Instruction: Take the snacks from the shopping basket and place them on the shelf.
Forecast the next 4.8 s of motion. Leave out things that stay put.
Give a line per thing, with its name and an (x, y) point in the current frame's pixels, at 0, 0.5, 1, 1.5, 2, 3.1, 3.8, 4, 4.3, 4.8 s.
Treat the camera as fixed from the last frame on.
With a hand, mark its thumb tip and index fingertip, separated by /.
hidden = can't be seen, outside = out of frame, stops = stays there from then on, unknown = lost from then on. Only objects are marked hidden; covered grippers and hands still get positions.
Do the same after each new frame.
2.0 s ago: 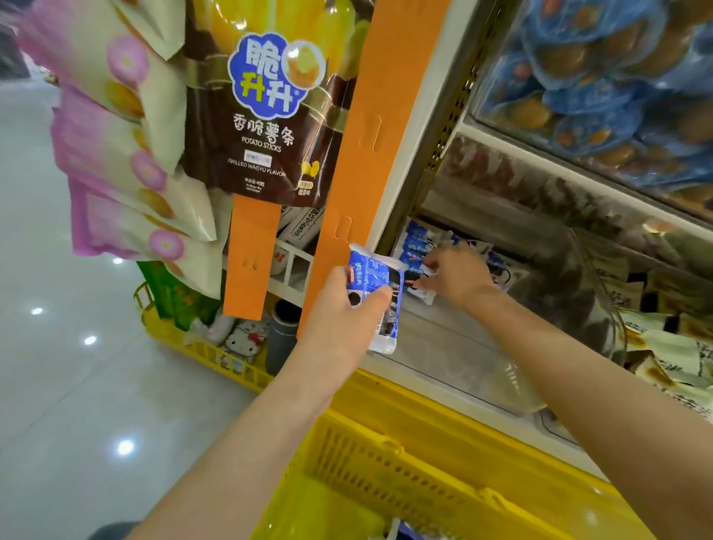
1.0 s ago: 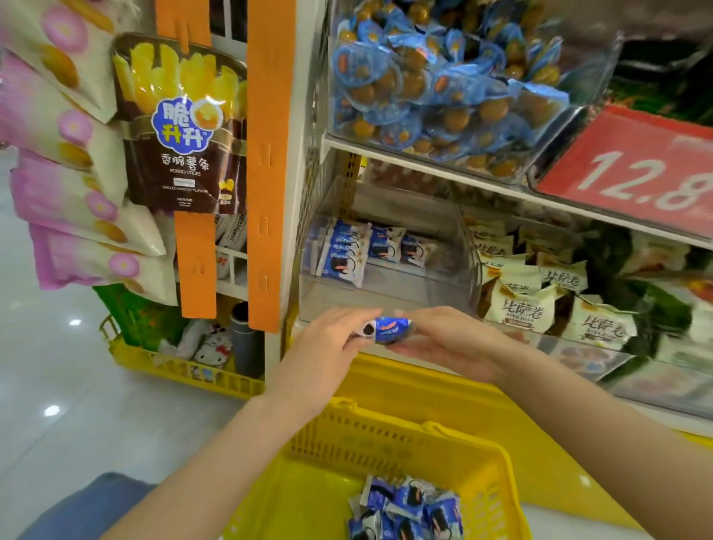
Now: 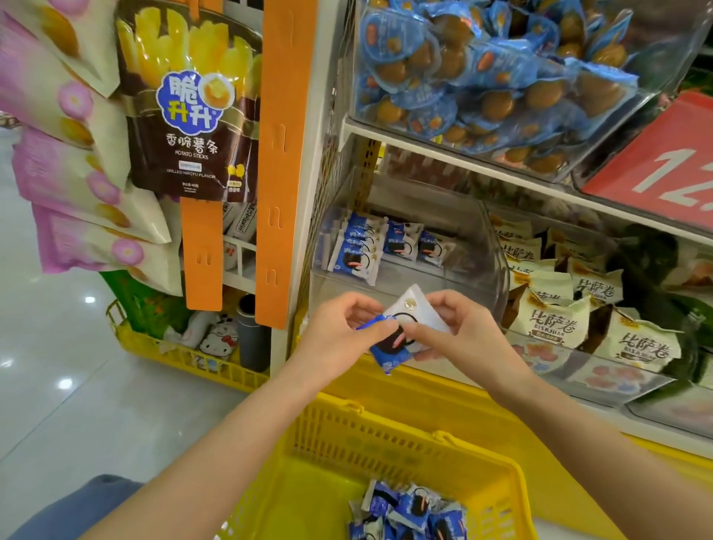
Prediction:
blue and white cookie packet: (402, 328) (425, 264) (354, 272) (351, 267) stops
blue and white cookie packet: hidden hidden hidden hidden hidden (443, 525) (446, 489) (447, 467) (448, 428) (424, 367)
blue and white cookie packet: hidden hidden hidden hidden hidden (412, 509) (397, 495) (400, 476) (405, 438) (379, 371)
left hand: (395, 317)/(387, 303) (362, 272)/(364, 256) (359, 283)/(361, 287) (353, 297)/(362, 289) (365, 309)/(368, 280) (415, 503)/(399, 491) (399, 500)/(382, 488) (406, 483)/(387, 458) (437, 444)/(417, 412) (414, 378)/(398, 354)
right hand: (399, 327)/(407, 302) (427, 255)/(421, 255) (355, 268)/(357, 256) (357, 256)/(360, 242) (448, 355)/(448, 320) (436, 524)/(459, 517) (432, 489)/(443, 496) (438, 472)/(451, 465) (464, 427)/(444, 424) (420, 341)/(420, 324)

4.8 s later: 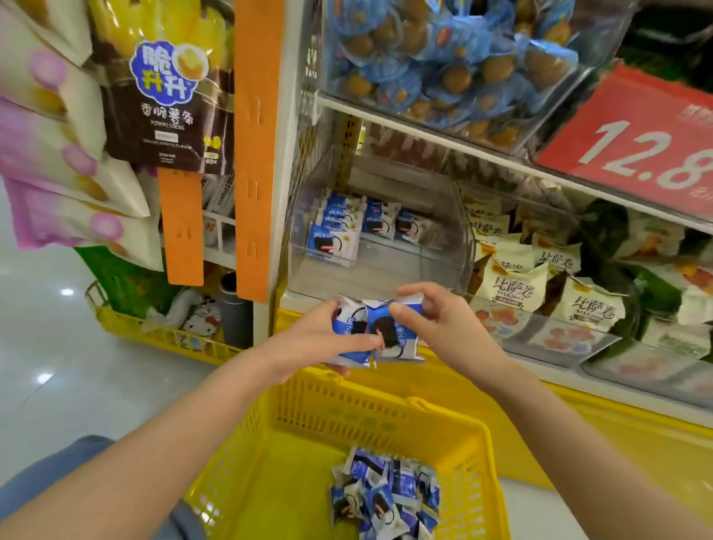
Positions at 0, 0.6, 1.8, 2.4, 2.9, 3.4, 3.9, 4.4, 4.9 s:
blue and white cookie packet: (394, 328) (408, 219) hidden (410, 232) stops
blue and white cookie packet: (352, 332) (306, 239) (343, 240) (377, 271) (404, 232) (379, 231) stops
left hand: (384, 336)/(370, 317) (320, 228)/(313, 219) (347, 249)/(343, 222) (371, 259)/(362, 240) (355, 252)/(355, 226) (346, 248)/(353, 256) (345, 248)/(352, 257) (350, 259)/(356, 253) (375, 395)/(381, 387)
right hand: (389, 302)/(391, 289) (398, 221)/(410, 207) (380, 210)/(373, 215) (378, 284)/(387, 255) (399, 232)/(409, 219) (380, 232)/(383, 218) (371, 224)/(383, 213) (394, 278)/(389, 267) (406, 419)/(402, 411)

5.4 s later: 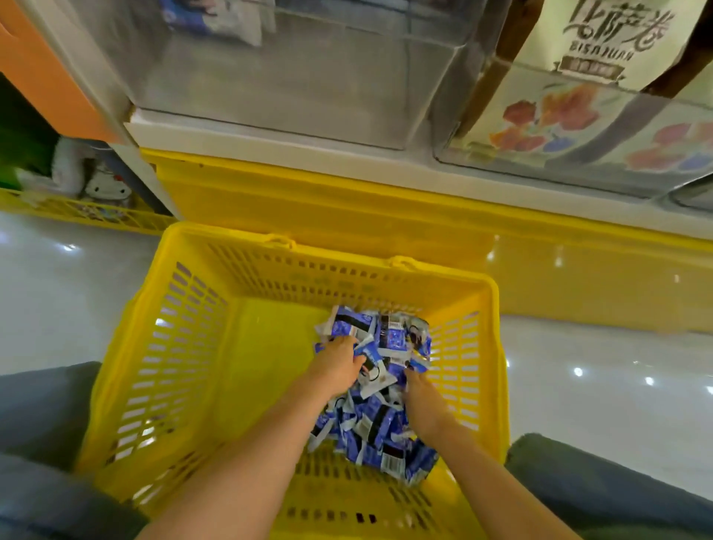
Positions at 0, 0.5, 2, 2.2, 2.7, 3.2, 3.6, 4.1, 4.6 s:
blue and white cookie packet: hidden (393, 386) (343, 283) (269, 63) outside outside outside outside outside
blue and white cookie packet: (369, 365) (368, 360) (252, 245) (140, 130) outside outside outside outside outside
left hand: (364, 353)/(355, 337) (377, 368)/(363, 354) (294, 206)/(289, 175) (149, 76)/(146, 42) outside outside outside outside outside
right hand: (410, 395)/(404, 368) (399, 364)/(401, 373) (323, 279)/(330, 231) (266, 73)/outside outside outside outside (134, 40)/outside outside

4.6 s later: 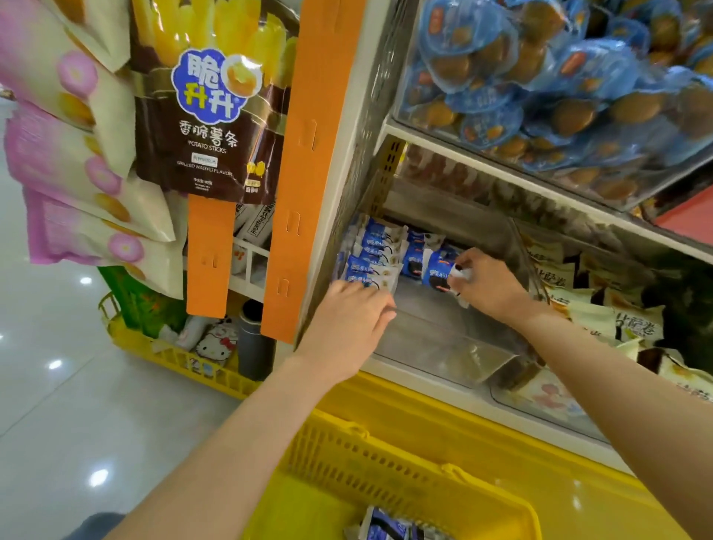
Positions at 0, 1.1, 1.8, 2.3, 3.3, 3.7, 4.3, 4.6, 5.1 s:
blue and white cookie packet: (448, 274) (420, 271) stops
blue and white cookie packet: hidden hidden hidden outside outside outside (439, 479) (429, 454) (443, 273)
blue and white cookie packet: hidden hidden hidden outside outside outside (408, 510) (394, 444) (354, 341)
left hand: (399, 306)/(398, 301) (385, 315)/(394, 305) (408, 450)/(413, 444) outside outside outside (448, 534)/(425, 485) (422, 485)/(413, 431) (365, 321)/(370, 316)
right hand: (452, 275)/(458, 260) (436, 298)/(424, 286) (463, 500)/(456, 484) outside outside outside (469, 477)/(448, 488) (459, 497)/(451, 462) (448, 271)/(456, 264)

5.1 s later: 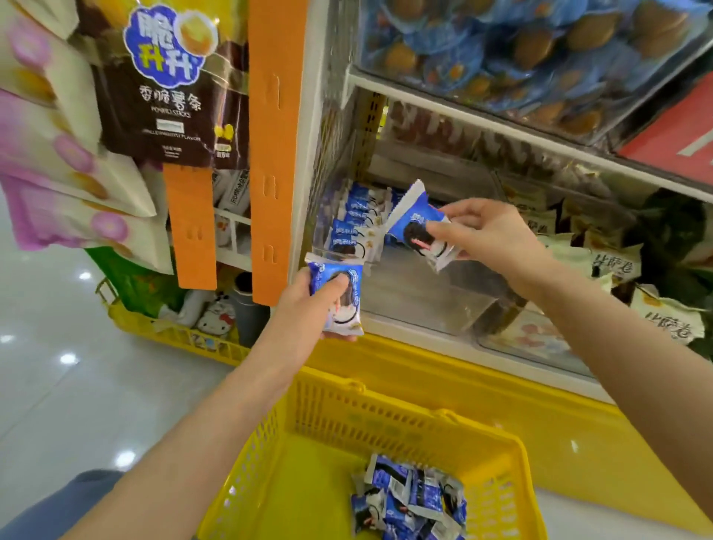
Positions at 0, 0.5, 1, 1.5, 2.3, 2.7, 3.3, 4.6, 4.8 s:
blue and white cookie packet: (423, 227) (349, 277) hidden hidden hidden hidden (347, 262) stops
blue and white cookie packet: (336, 295) (299, 263) (332, 273) (368, 268) (359, 273) (354, 281) stops
blue and white cookie packet: hidden hidden hidden hidden hidden hidden (432, 488) (408, 489) (425, 458)
blue and white cookie packet: hidden hidden hidden hidden hidden hidden (402, 472) (378, 462) (378, 460)
left hand: (346, 275)/(350, 270) (302, 240)/(301, 236) (329, 252)/(333, 250) (362, 257)/(359, 240) (352, 262)/(363, 248) (349, 274)/(362, 250) (391, 440)/(392, 424) (382, 459)/(376, 447) (381, 455)/(377, 445)
right hand: (424, 222)/(432, 214) (343, 246)/(345, 268) (362, 213)/(352, 220) (363, 283)/(365, 256) (354, 235)/(350, 256) (383, 283)/(370, 261) (450, 462)/(443, 452) (411, 482)/(420, 478) (421, 458)/(431, 455)

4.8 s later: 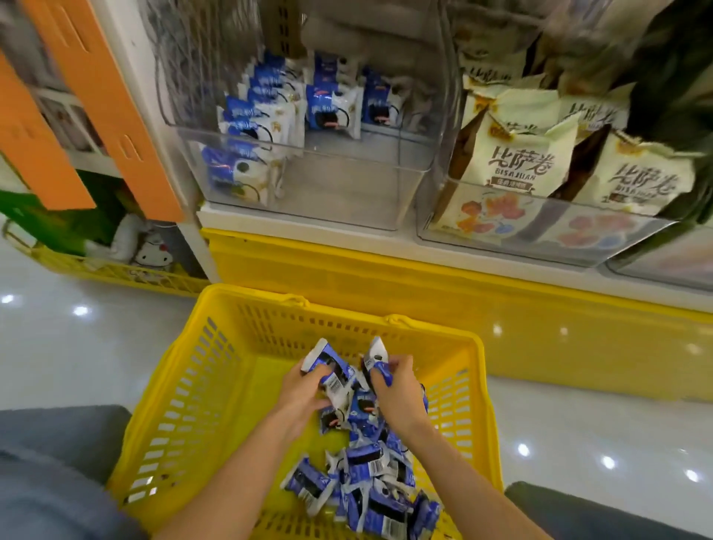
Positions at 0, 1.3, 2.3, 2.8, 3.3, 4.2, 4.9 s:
blue and white cookie packet: (378, 364) (314, 288) (257, 128) (263, 131) (254, 126) (233, 115) (233, 115)
blue and white cookie packet: (330, 371) (239, 268) (136, 139) (149, 142) (204, 130) (248, 145) (332, 117)
left hand: (332, 366)/(330, 357) (274, 257)/(282, 223) (158, 115)/(142, 90) (168, 117)/(153, 95) (210, 128)/(204, 103) (251, 126)/(252, 91) (258, 131)/(277, 144)
right hand: (372, 365)/(384, 361) (321, 297)/(329, 268) (259, 134)/(263, 117) (258, 143)/(260, 127) (215, 112)/(232, 94) (260, 164)/(259, 127) (337, 122)/(344, 103)

